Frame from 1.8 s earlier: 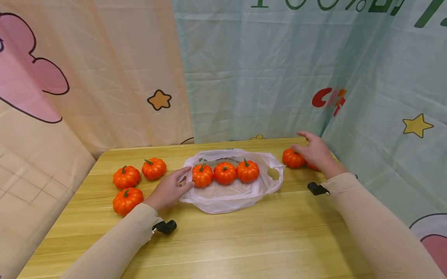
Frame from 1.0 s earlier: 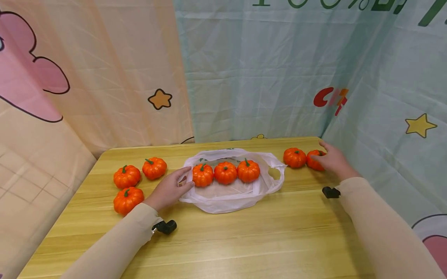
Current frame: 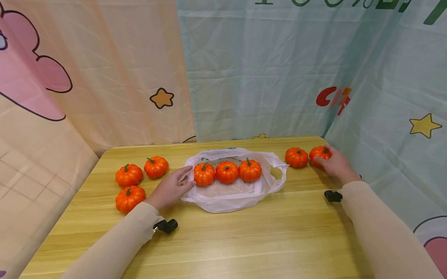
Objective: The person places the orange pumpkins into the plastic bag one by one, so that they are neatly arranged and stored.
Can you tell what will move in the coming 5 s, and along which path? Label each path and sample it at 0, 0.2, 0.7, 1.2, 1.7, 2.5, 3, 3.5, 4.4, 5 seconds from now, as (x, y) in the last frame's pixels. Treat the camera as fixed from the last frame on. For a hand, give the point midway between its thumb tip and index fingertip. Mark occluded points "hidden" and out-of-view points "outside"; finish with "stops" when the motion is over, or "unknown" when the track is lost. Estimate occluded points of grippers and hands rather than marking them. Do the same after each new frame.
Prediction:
small orange pumpkin: (321, 157) (320, 150) (303, 136) (269, 143) (236, 156) (210, 183) (208, 189) stops
right hand: (321, 151) (320, 144) (301, 132) (266, 140) (230, 156) (204, 184) (203, 189) (204, 188) (204, 190) (218, 170)

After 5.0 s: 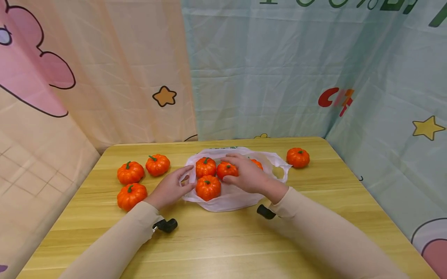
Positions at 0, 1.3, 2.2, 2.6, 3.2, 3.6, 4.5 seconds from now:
right hand: (220, 169) (291, 137) (296, 152) stops

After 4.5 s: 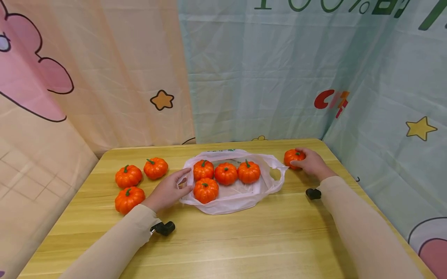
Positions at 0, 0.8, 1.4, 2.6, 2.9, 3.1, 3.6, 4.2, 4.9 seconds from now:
small orange pumpkin: (295, 159) (295, 133) (258, 144) (232, 177) (230, 184) (230, 186) stops
right hand: (294, 156) (293, 129) (256, 142) (226, 177) (225, 184) (225, 186) (226, 187) (227, 189) (227, 190)

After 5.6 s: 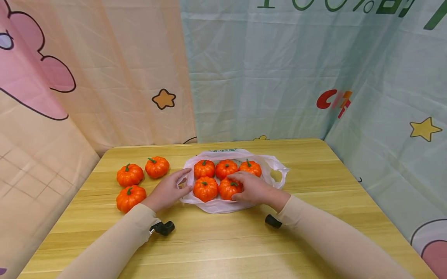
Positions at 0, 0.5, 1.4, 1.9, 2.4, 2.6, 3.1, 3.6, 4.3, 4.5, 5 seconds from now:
right hand: (228, 189) (227, 188) (261, 166) (270, 164) stops

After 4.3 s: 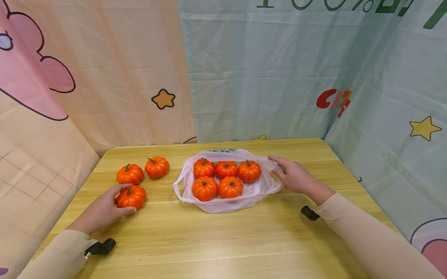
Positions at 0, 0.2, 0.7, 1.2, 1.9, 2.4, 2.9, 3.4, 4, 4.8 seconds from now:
small orange pumpkin: (131, 198) (131, 198) (130, 192) (164, 176) (229, 169) (246, 172) (252, 177) (255, 181) (254, 183) (255, 185)
left hand: (132, 198) (132, 198) (128, 192) (163, 176) (230, 169) (246, 171) (255, 177) (256, 181) stops

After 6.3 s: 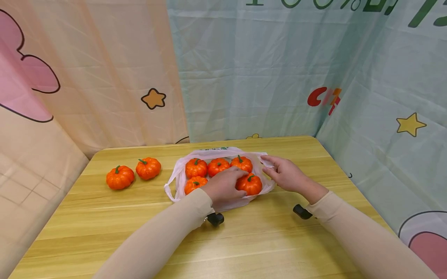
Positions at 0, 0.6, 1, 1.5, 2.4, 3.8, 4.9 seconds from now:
left hand: (246, 184) (237, 174) (206, 162) (150, 158) (118, 174) (118, 175) (119, 168)

